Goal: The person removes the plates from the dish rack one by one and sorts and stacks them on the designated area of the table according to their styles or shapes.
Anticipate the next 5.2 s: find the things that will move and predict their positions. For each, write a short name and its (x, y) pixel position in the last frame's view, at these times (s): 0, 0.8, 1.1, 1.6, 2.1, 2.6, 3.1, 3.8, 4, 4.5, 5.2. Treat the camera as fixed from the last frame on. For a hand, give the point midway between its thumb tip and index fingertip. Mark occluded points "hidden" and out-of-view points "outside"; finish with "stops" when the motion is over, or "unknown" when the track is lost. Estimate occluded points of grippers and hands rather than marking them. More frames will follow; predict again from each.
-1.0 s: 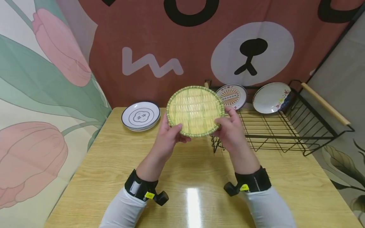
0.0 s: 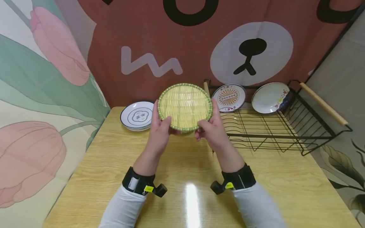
round yellow-green woven tray: (185, 107) (175, 108) (177, 112) (181, 119) stops
left hand: (165, 106) (159, 107) (162, 113) (168, 121) (170, 123) (172, 124) (174, 126) (175, 125) (173, 124) stops
right hand: (208, 108) (195, 111) (193, 114) (197, 123) stops

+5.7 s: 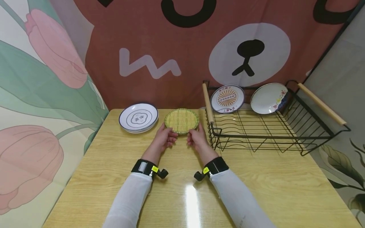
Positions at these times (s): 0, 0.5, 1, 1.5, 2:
left hand: (170, 125) (163, 120) (154, 108) (159, 106) (172, 111)
right hand: (196, 125) (190, 121) (176, 120) (186, 102) (207, 78)

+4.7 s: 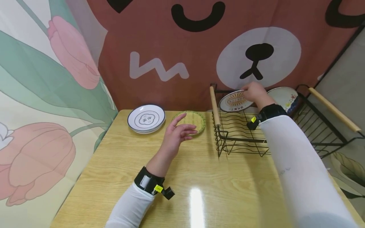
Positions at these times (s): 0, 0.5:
right hand: (245, 92) (249, 85)

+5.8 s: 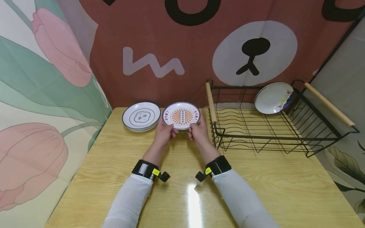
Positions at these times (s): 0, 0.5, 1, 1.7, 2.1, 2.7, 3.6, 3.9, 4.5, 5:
left hand: (171, 119) (174, 123) (175, 123) (174, 124) (174, 124) (173, 124) (173, 111) (174, 111) (175, 111) (178, 113)
right hand: (196, 117) (196, 122) (198, 123) (199, 123) (199, 123) (201, 121) (182, 118) (185, 117) (199, 96) (228, 72)

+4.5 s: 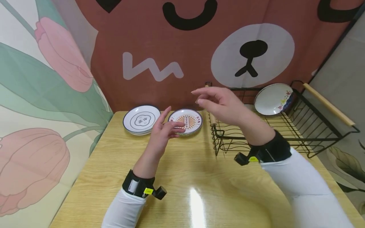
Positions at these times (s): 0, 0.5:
right hand: (197, 98) (226, 75)

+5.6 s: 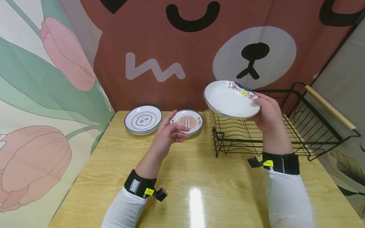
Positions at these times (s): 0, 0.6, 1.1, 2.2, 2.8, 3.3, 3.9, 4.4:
white dish with floral rim: hidden (211, 114) (205, 115) (181, 108) (178, 109) (181, 115) (184, 119) (185, 120)

